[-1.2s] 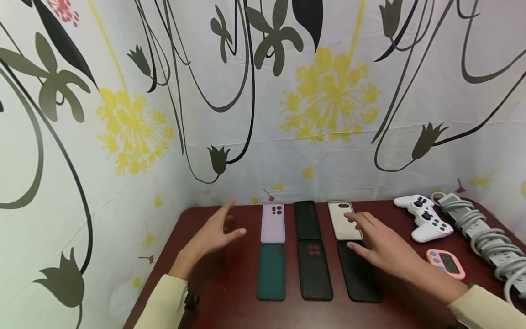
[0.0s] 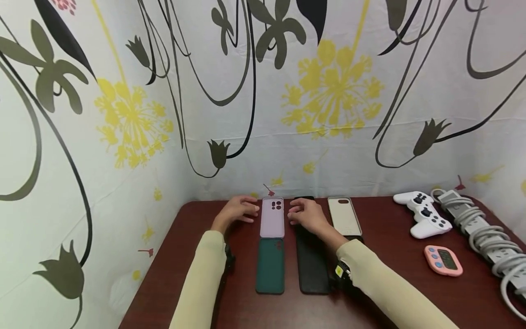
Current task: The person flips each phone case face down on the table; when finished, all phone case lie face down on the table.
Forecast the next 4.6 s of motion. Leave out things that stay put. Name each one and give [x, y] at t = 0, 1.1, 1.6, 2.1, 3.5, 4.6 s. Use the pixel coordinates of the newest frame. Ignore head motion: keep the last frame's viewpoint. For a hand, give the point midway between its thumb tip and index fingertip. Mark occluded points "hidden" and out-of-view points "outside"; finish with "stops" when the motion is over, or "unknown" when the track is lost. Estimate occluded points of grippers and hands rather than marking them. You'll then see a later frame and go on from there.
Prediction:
left hand: [263, 205] [268, 207] [266, 204] [267, 199] [271, 196] [279, 204]
right hand: [295, 209] [289, 212] [286, 211] [282, 213] [273, 206] [281, 202]

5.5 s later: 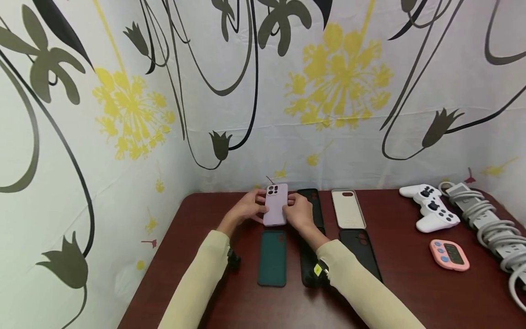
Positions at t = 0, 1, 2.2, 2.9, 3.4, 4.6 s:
left hand: [272, 200] [270, 203] [285, 193] [304, 202] [303, 206] [302, 200]
right hand: [291, 202] [286, 210] [317, 195] [325, 206] stops

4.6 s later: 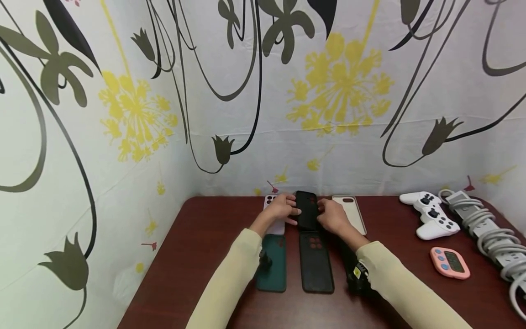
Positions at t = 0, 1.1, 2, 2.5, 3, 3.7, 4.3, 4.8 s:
left hand: [303, 204] [301, 199] [308, 202] [312, 208] [314, 210] [306, 208] stops
right hand: [323, 210] [310, 201] [312, 201] [316, 196] [321, 198] [323, 202] [323, 211] [326, 217]

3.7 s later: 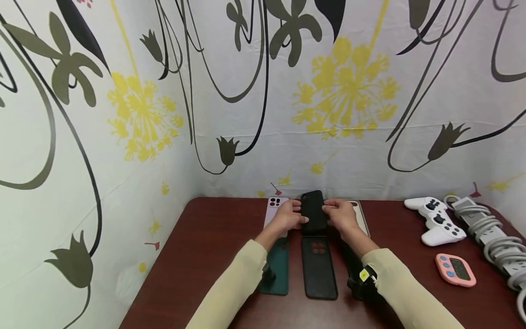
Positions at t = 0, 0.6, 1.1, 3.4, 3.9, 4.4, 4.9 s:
right hand: [327, 204] [327, 214] [330, 220] [369, 219] [368, 217] [368, 215] [365, 210]

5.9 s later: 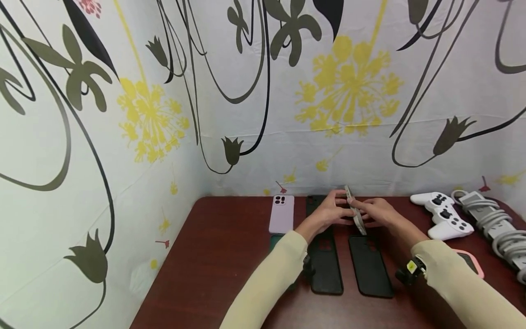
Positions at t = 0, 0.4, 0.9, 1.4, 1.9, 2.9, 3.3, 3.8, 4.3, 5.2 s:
left hand: [356, 202] [358, 203] [360, 209] [364, 213] [367, 216] [358, 213] [357, 213] [357, 221] [357, 218] [363, 230]
right hand: [362, 203] [363, 202] [369, 196] [372, 198] [378, 200] [378, 207] [376, 208] [374, 210] [375, 211] [378, 227]

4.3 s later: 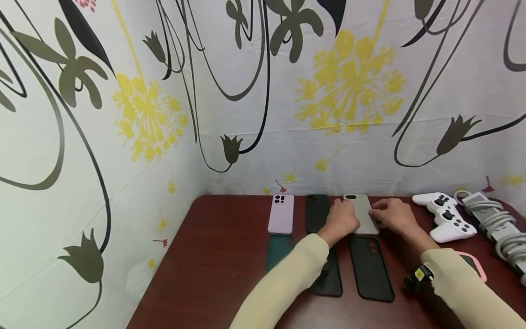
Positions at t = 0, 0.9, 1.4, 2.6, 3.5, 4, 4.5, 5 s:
black phone case: [372, 269] [372, 269] [372, 269] [376, 266] [383, 265] [382, 261] [378, 260] [372, 259]
left hand: [358, 218] [364, 231] [362, 249] [367, 252] [375, 250] [384, 252] [383, 251] [376, 245]
right hand: [376, 211] [379, 228] [383, 246] [387, 250] [398, 243] [397, 241] [391, 240] [381, 244]

